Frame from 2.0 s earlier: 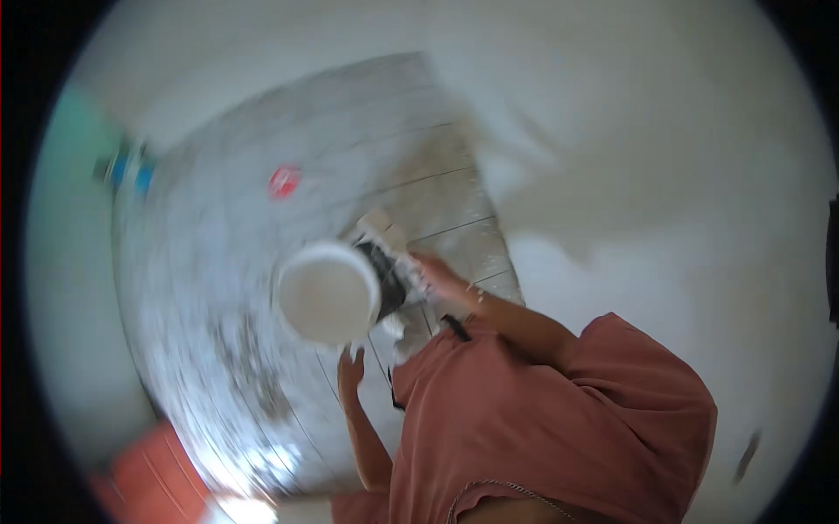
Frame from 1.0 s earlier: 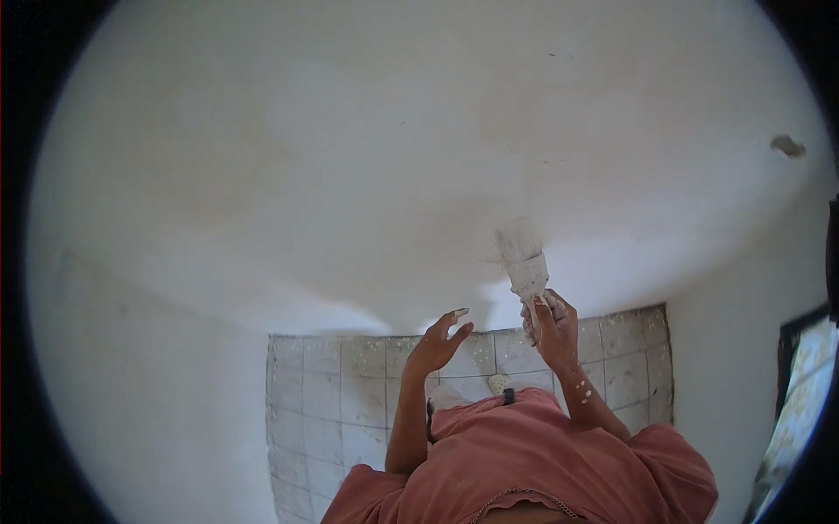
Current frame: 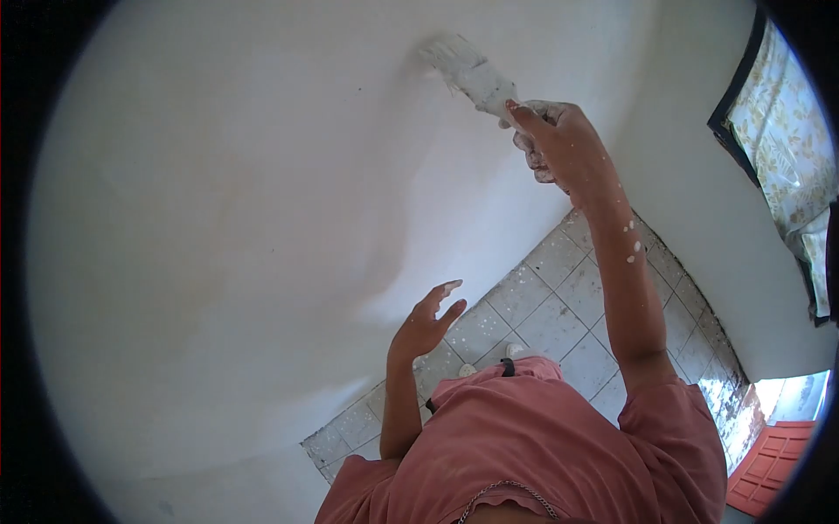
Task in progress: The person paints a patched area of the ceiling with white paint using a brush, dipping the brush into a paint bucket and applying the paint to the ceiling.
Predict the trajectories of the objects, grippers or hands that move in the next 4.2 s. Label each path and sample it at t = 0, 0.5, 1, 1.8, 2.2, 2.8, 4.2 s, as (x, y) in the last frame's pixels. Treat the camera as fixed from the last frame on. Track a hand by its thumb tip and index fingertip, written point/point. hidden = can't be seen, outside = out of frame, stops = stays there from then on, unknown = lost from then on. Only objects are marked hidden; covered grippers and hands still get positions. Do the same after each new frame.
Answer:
paint-covered wide paintbrush: (486, 86) (474, 122) (479, 162) (448, 218) (386, 143) (403, 198) (366, 167)
left hand: (464, 302)/(456, 284) (470, 300)/(460, 281) (467, 306)/(457, 290) (466, 315)/(454, 298) (463, 320)/(453, 301) (454, 322)/(444, 304) (400, 316)/(400, 307)
right hand: (511, 110)/(512, 142) (495, 137)/(496, 166) (494, 176)/(494, 197) (458, 230)/(460, 249) (423, 170)/(429, 204) (422, 222)/(421, 239) (412, 188)/(411, 226)

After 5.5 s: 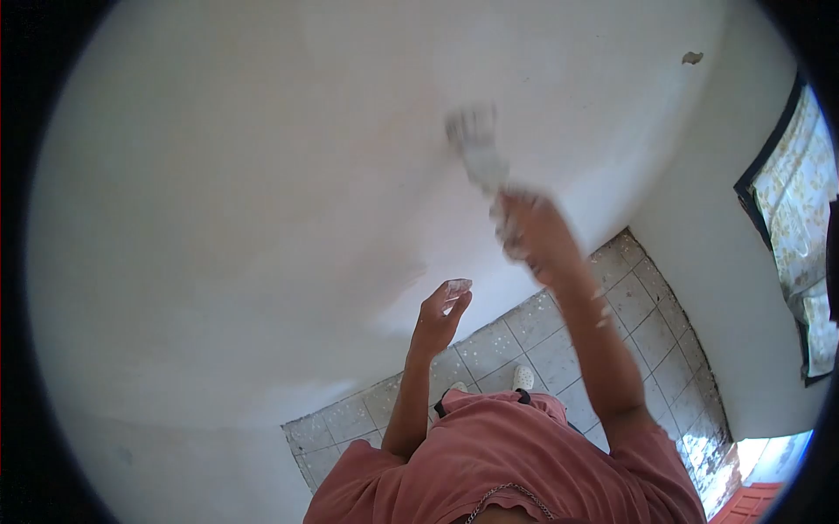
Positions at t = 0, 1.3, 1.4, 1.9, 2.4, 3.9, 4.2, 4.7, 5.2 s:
paint-covered wide paintbrush: (485, 164) (477, 272) (470, 202) (504, 236) (546, 208) (447, 396) (483, 388) (547, 404) (615, 440)
left hand: (466, 295)/(464, 287) (435, 297)/(435, 289) (435, 303)/(434, 294) (427, 313)/(427, 303) (421, 300)/(425, 289) (499, 474)/(486, 471) (591, 478)/(576, 488) (822, 305)/(828, 316) unknown
right hand: (499, 203)/(496, 212) (491, 283)/(483, 289) (491, 226)/(479, 228) (519, 254)/(509, 258) (561, 224)/(547, 225) (459, 388)/(462, 393) (493, 377)/(495, 381) (553, 395)/(556, 389) (619, 430)/(620, 424)

